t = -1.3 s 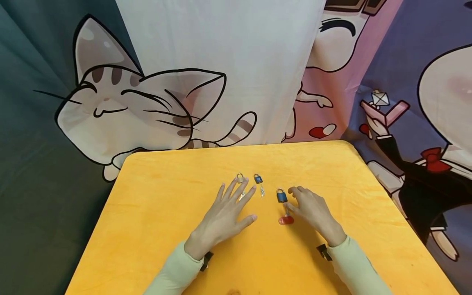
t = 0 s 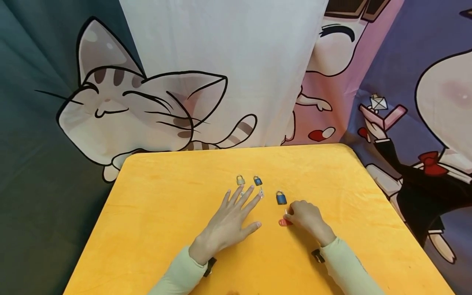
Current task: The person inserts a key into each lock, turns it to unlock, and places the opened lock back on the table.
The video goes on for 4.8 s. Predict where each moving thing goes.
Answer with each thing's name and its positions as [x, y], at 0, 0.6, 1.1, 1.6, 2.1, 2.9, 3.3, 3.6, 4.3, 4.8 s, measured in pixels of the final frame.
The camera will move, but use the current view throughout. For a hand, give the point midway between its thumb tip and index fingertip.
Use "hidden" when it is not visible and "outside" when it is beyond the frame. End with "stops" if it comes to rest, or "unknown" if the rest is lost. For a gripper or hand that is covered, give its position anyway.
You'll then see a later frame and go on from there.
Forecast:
key with red tag: [285, 220] [286, 220] [288, 222] [294, 204] [296, 201] [289, 199] [281, 201] [275, 205] [267, 208] [265, 211]
right hand: [289, 219] [289, 222] [288, 219] [292, 204] [293, 196] [285, 193] [277, 197] [270, 200] [263, 206] [259, 209]

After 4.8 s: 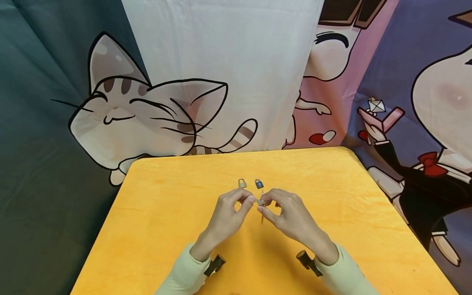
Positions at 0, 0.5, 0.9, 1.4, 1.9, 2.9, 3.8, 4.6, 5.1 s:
large blue padlock: [283, 201] [283, 201] [283, 201] [283, 201] [283, 201] [284, 200] [289, 199] [290, 189] [278, 174]
key with red tag: [261, 208] [260, 202] [277, 195] [303, 195] [303, 196] [301, 197] [301, 198] [302, 197] [299, 193]
left hand: [255, 202] [255, 201] [257, 192] [271, 193] [282, 195] [284, 205] [286, 206] [292, 193] [280, 177]
right hand: [258, 209] [260, 207] [277, 202] [300, 196] [301, 197] [299, 199] [299, 200] [300, 198] [297, 195]

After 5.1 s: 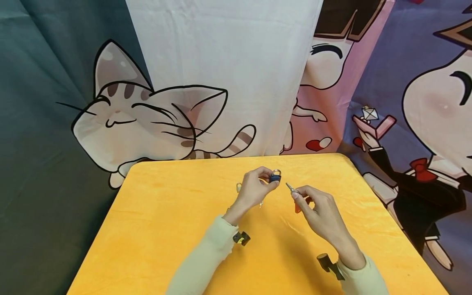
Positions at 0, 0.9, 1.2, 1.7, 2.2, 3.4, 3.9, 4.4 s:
large blue padlock: [275, 177] [252, 173] [245, 171] [243, 173] [245, 176] [251, 180] stops
key with red tag: [295, 196] [276, 194] [269, 194] [259, 189] [257, 189] [262, 201] [259, 202] [257, 203]
left hand: [277, 180] [251, 176] [244, 174] [243, 176] [244, 179] [253, 183] stops
right hand: [293, 198] [274, 197] [266, 197] [257, 195] [255, 195] stops

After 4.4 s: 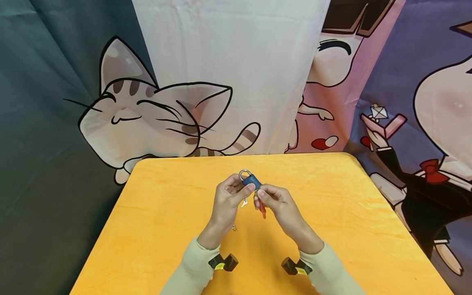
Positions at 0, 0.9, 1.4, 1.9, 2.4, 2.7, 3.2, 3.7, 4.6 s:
large blue padlock: [251, 181] [249, 182] [252, 185] [250, 185] [251, 185] [252, 185] [253, 185] [252, 184] [262, 188]
key with red tag: [260, 202] [250, 200] hidden hidden hidden [241, 199] [249, 202] [256, 204] [266, 205]
left hand: [253, 184] [253, 186] [255, 190] [253, 188] [253, 187] [253, 188] [256, 189] [252, 191] [264, 193]
right hand: [256, 198] [265, 186] [259, 182] [256, 190] [251, 197] [249, 198] [258, 194] [256, 195] [275, 193]

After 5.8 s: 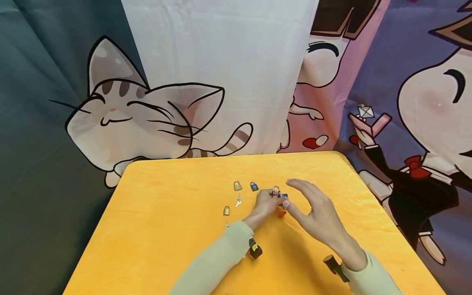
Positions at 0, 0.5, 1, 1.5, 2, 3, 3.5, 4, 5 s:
large blue padlock: [282, 197] [283, 202] [283, 203] [282, 207] stops
left hand: [282, 200] [283, 205] [281, 206] [279, 199] [270, 188] [238, 182] [235, 184] stops
right hand: [286, 194] [283, 197] [283, 198] [284, 196] [285, 190] [270, 181] [264, 184] [260, 195] [258, 200]

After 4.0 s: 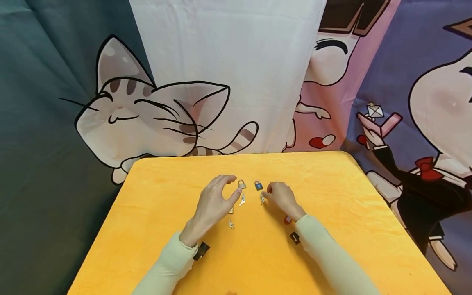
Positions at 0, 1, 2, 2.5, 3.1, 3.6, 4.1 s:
small silver key: [263, 198] [262, 198] [262, 193] [265, 182] [264, 171] [260, 171] [254, 182]
left hand: [238, 185] [238, 185] [236, 186] [237, 186] [236, 181] [239, 178] [245, 179]
right hand: [264, 194] [262, 199] [264, 196] [266, 187] [265, 177] [263, 179] [258, 191]

